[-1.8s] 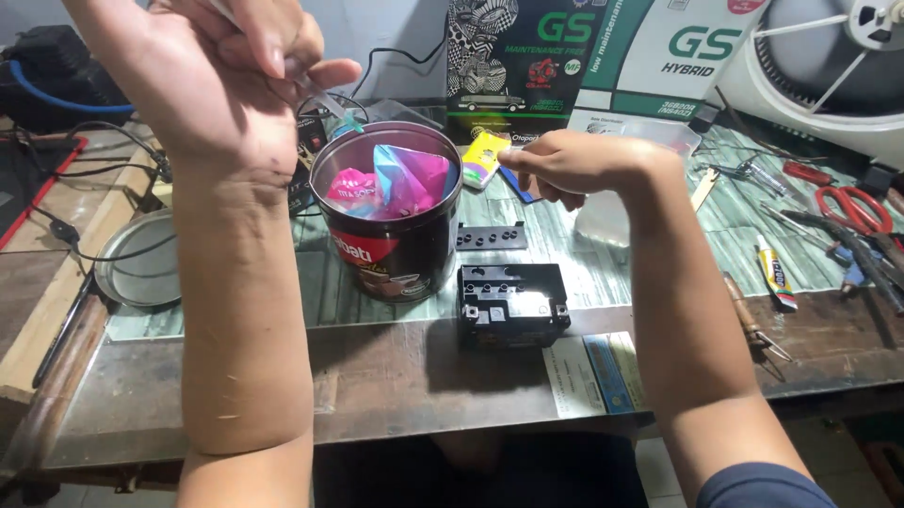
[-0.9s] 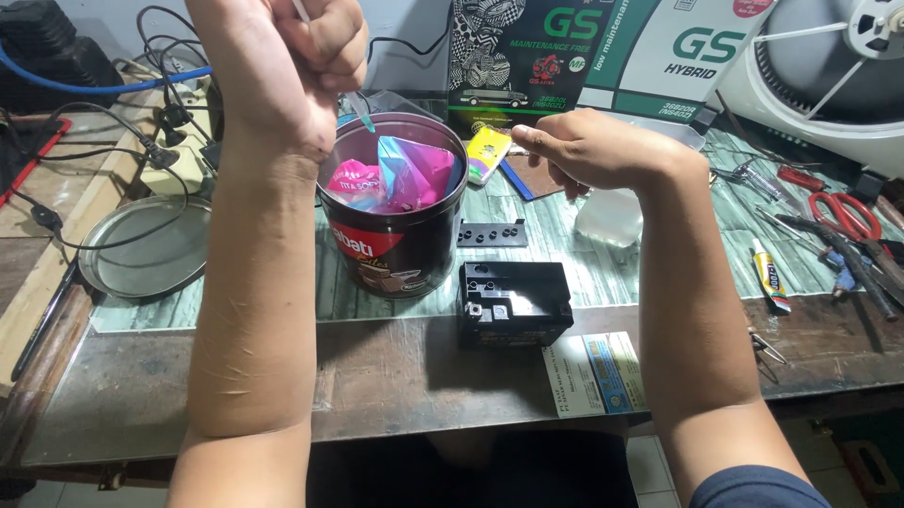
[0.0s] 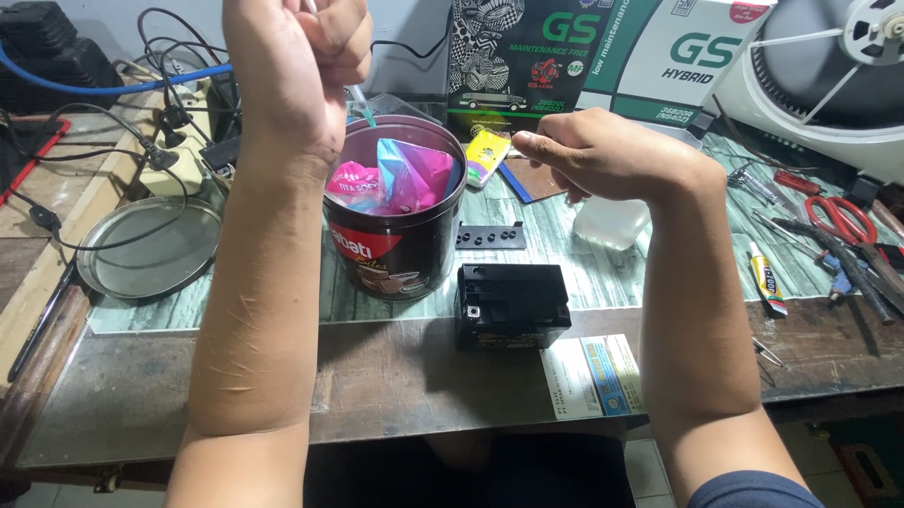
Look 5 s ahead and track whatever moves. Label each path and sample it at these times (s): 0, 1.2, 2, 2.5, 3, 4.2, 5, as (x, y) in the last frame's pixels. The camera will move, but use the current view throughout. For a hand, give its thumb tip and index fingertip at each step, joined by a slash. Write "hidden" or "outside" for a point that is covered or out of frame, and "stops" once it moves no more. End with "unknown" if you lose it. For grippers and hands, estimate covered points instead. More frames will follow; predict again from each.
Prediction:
thin clear syringe with teal needle: (336, 59) (546, 128) (620, 218) (571, 234) (556, 237) stops
left hand: outside/(294, 26) (529, 151)/(542, 39) (507, 162)/(495, 153) (524, 185)/(506, 165) (567, 208)/(579, 212) (558, 256)/(561, 225) (576, 229)/(577, 196)
right hand: (513, 142)/(556, 180) (527, 171)/(572, 182) (598, 229)/(578, 234) (545, 247)/(545, 261) (552, 251)/(556, 253) (559, 240)/(553, 242) (566, 239)/(562, 249)

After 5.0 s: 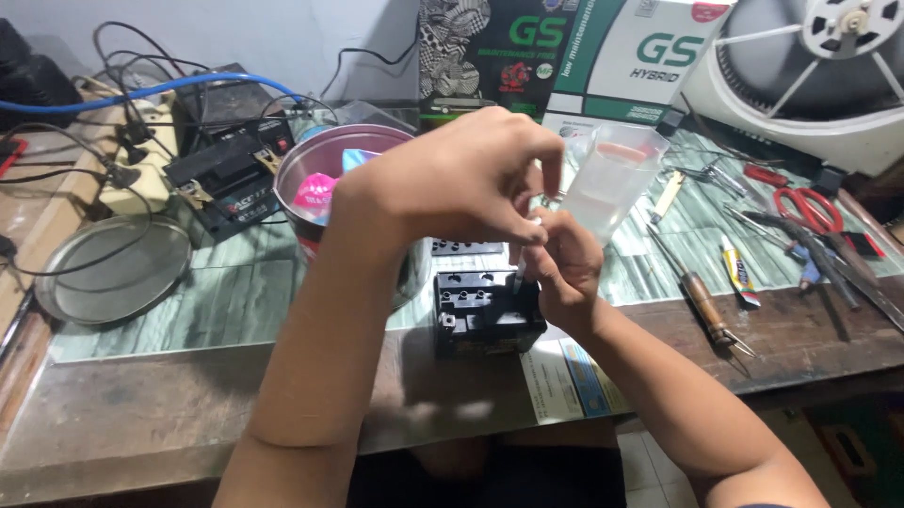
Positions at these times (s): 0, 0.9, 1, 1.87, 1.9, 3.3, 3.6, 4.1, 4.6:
left hand: (541, 236)/(541, 202) (526, 256)/(531, 242) (526, 256)/(517, 254) (530, 262)/(514, 269) (530, 262)/(515, 269) (530, 261)/(520, 271) (529, 262)/(524, 268) (530, 266)/(521, 275) (496, 261)/(496, 265)
right hand: (533, 246)/(531, 256) (507, 225)/(545, 224) (512, 225)/(547, 224) (519, 213)/(541, 212) (519, 211)/(542, 213) (496, 188)/(526, 183) (501, 173)/(519, 170) (499, 165)/(525, 165) (497, 227)/(502, 183)

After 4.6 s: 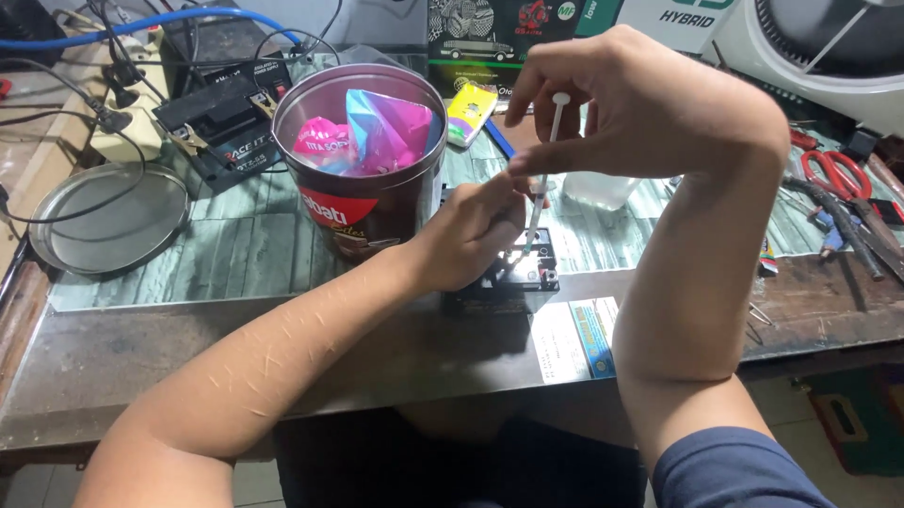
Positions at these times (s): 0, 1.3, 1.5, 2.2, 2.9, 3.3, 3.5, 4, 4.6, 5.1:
thin clear syringe with teal needle: (541, 190) (616, 76) outside (550, 28) (496, 72) (555, 18) outside (617, 193) (600, 187) (561, 221)
left hand: (512, 218)/(512, 222) (501, 203)/(503, 182) (498, 211)/(509, 196) (506, 228)/(507, 231) (508, 220)/(502, 231) (504, 230)/(503, 238) (506, 231)/(506, 238) (511, 227)/(510, 239) (513, 226)/(511, 237) (529, 242)/(535, 219)
right hand: (518, 179)/(525, 130) (624, 60)/(622, 61) outside outside/(538, 60) (538, 15)/(511, 38) outside outside (636, 169)/(590, 145) (608, 171)/(565, 156) (581, 175)/(547, 193)

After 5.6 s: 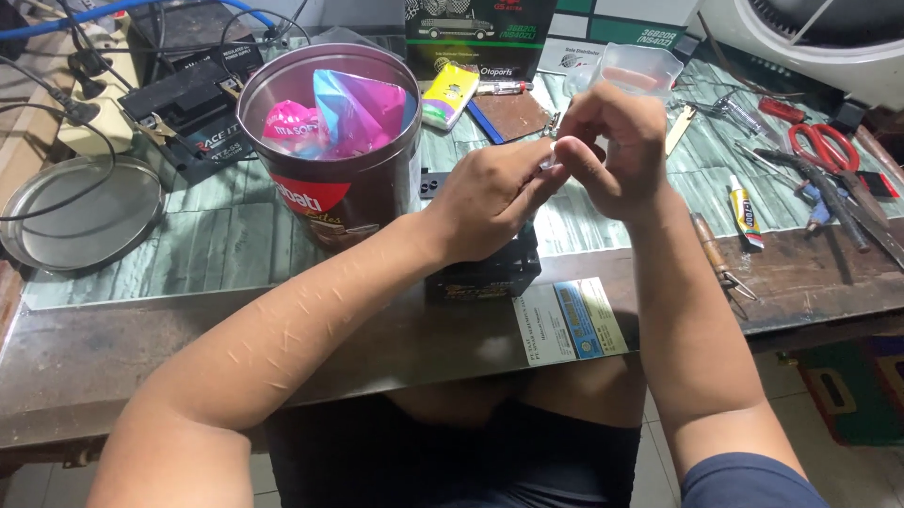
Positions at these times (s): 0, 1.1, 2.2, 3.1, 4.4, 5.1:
thin clear syringe with teal needle: (545, 169) (542, 185) (547, 181) (559, 167) (556, 157) (556, 154)
left hand: (562, 175)/(544, 188) (562, 174)/(552, 183) (561, 181)/(553, 200) (562, 186)/(559, 198) (560, 185)/(546, 188) (555, 179)/(548, 183)
right hand: (556, 143)/(567, 144) (565, 155)/(577, 148) (577, 149)/(590, 151) (591, 111)/(642, 55) (582, 115)/(584, 66) (568, 152)/(572, 139)

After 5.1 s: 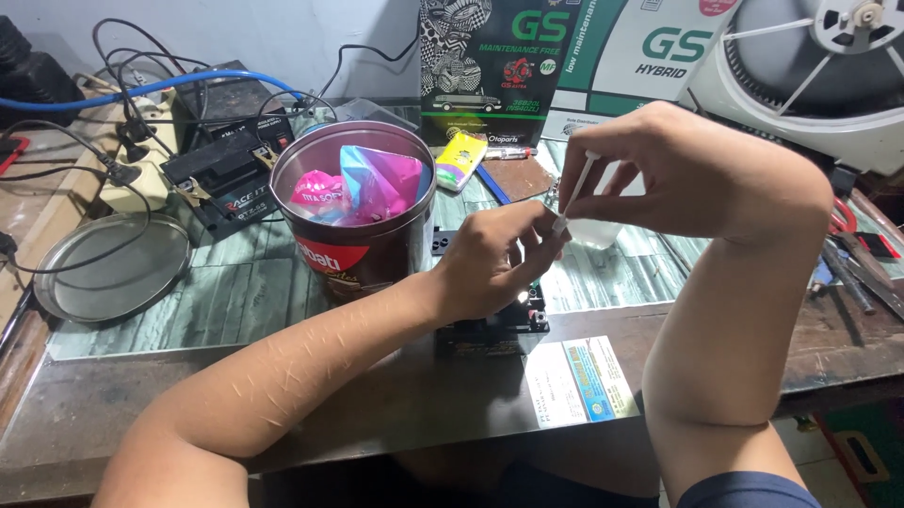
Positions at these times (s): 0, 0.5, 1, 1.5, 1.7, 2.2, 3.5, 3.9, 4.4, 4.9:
thin clear syringe with teal needle: (561, 222) (654, 72) (642, 60) (578, 106) (546, 123) (598, 76) (550, 239) (499, 263) (498, 251) (504, 250)
left hand: (560, 244)/(553, 247) (522, 219)/(509, 199) (568, 273)/(532, 277) (559, 274)/(531, 282) (557, 275)/(534, 282) (556, 276)/(526, 280) (505, 198)/(510, 225) (483, 210)/(490, 238) (510, 260)/(494, 258) (514, 244)/(511, 246)
right hand: (572, 220)/(575, 208) (682, 25)/outside (774, 17)/(644, 101) (617, 58)/(591, 73) (591, 73)/(590, 63) (707, 30)/(663, 47) (580, 221)/(537, 225) (490, 235)/(498, 243) (503, 232)/(528, 224) (513, 224)/(533, 226)

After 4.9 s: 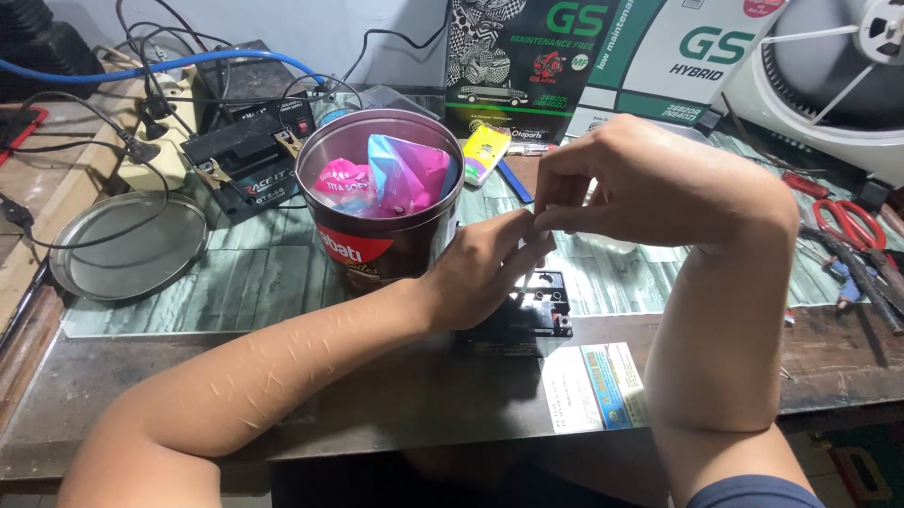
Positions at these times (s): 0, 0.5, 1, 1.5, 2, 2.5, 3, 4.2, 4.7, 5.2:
thin clear syringe with teal needle: (533, 250) (535, 249) (534, 254) (535, 251) (536, 248) (543, 236) (546, 230) (548, 223) stops
left hand: (543, 244)/(538, 245) (545, 245)/(541, 250) (543, 249)/(537, 252) (544, 246)/(538, 250) (543, 244)/(536, 251) (545, 245)/(535, 256) (544, 248)/(539, 257) (543, 250)/(540, 257) (522, 250)/(540, 234) (521, 254)/(532, 250)
right hand: (545, 224)/(566, 226) (554, 223)/(568, 225) (556, 221)/(566, 223) (558, 213)/(563, 220) (552, 214)/(562, 212) (552, 202)/(569, 199) (560, 187)/(589, 158) (572, 140)/(614, 101) (561, 137)/(593, 97) (574, 139)/(599, 109)

